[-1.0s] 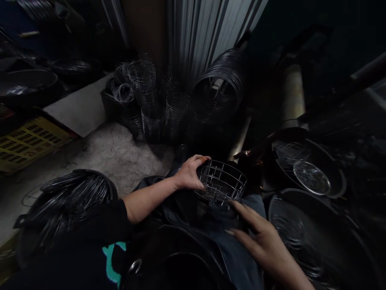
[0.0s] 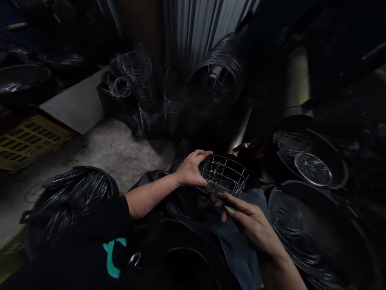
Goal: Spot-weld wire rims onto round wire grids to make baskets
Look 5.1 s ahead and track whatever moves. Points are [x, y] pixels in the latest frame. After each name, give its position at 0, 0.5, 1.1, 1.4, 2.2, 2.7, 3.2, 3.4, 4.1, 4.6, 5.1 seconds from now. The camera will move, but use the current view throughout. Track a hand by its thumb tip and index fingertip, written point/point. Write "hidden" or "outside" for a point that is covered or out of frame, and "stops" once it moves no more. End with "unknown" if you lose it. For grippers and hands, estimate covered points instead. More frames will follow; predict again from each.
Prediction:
round wire basket: [223, 177] [223, 180] [226, 183] [230, 174] [237, 157] [237, 150] [239, 147] [237, 150] [221, 179] [230, 172] [231, 166]
left hand: [211, 185]/[214, 154] [211, 187]/[214, 155] [218, 191]/[220, 158] [222, 184]/[221, 151] [225, 166]/[224, 137] [228, 161]/[224, 132] [227, 156]/[219, 123] [220, 165]/[209, 138] [208, 186]/[217, 154] [214, 177]/[218, 144] [217, 172]/[222, 141]
right hand: [228, 208]/[218, 195] [232, 211]/[224, 197] [228, 192]/[222, 189] [236, 190]/[229, 182] [246, 165]/[238, 161] [245, 154]/[239, 151] [248, 177]/[245, 170] [239, 195]/[240, 179] [250, 175]/[252, 169] [259, 168]/[256, 163] [259, 162]/[257, 159]

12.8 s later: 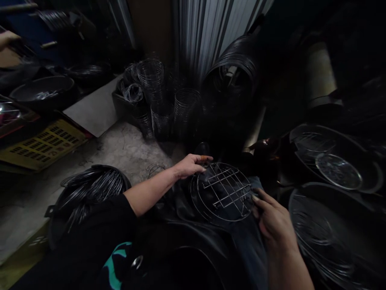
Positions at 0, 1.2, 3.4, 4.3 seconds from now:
round wire grid basket frame: [222, 190] [220, 195] [230, 209] [234, 206]
thin wire ring: hidden hidden [256, 200] [236, 206]
left hand: [206, 172]/[214, 158] [196, 204]/[211, 166] [222, 172]/[219, 139] [221, 180]/[226, 162]
right hand: [251, 197]/[252, 188] [241, 207]/[245, 194] [296, 223]/[298, 211] unknown

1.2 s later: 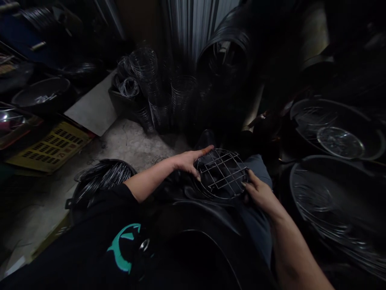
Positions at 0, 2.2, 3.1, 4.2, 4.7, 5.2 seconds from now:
round wire grid basket frame: [221, 172] [231, 179] [235, 179] [232, 180] stops
thin wire ring: hidden [254, 167] [237, 179] [234, 180] stops
left hand: [200, 182]/[212, 147] [219, 143]/[215, 115] [222, 157]/[225, 140] [220, 159]/[223, 145] [219, 159]/[223, 143] [218, 161]/[220, 144]
right hand: [242, 182]/[246, 171] [289, 180]/[292, 171] unknown

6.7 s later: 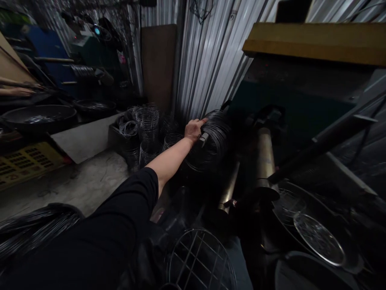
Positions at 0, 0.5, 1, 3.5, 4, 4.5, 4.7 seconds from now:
bundle of large wire rings: [209, 141] [204, 142] [193, 145] hidden [332, 185] stops
thin wire ring: hidden hidden hidden hidden hidden outside [210, 286]
left hand: [202, 126]/[206, 119] [199, 130]/[204, 118] [193, 125]/[205, 110] [176, 227]/[187, 208] [179, 239]/[187, 222] [185, 217]/[190, 213] [190, 214]/[194, 215]

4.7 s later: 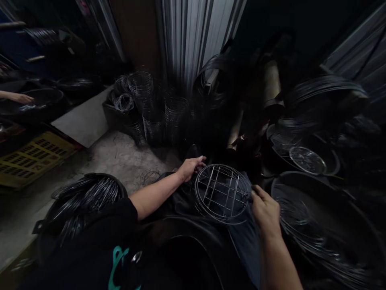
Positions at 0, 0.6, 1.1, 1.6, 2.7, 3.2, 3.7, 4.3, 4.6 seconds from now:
round wire grid basket frame: [221, 192] [220, 190] [218, 190] [215, 194] [249, 204] [250, 204] [244, 204] [240, 205] [235, 197]
thin wire ring: [224, 194] [220, 192] [218, 193] [215, 195] hidden hidden hidden hidden hidden
short wire piece: hidden hidden hidden hidden hidden hidden hidden outside [299, 258]
left hand: [202, 156]/[206, 158] [205, 174]/[209, 159] [189, 190]/[208, 161] [201, 180]/[209, 157] [228, 203]/[237, 175] [230, 202]/[238, 174] [225, 202]/[231, 173] [220, 202]/[227, 174] [215, 197]/[221, 167]
right hand: [248, 191]/[248, 184] [245, 206]/[241, 190] [235, 213]/[236, 194] [235, 212]/[238, 189] [309, 270]/[306, 272] [316, 288]/[310, 288] [303, 288]/[300, 289] outside [300, 251]/[298, 244]

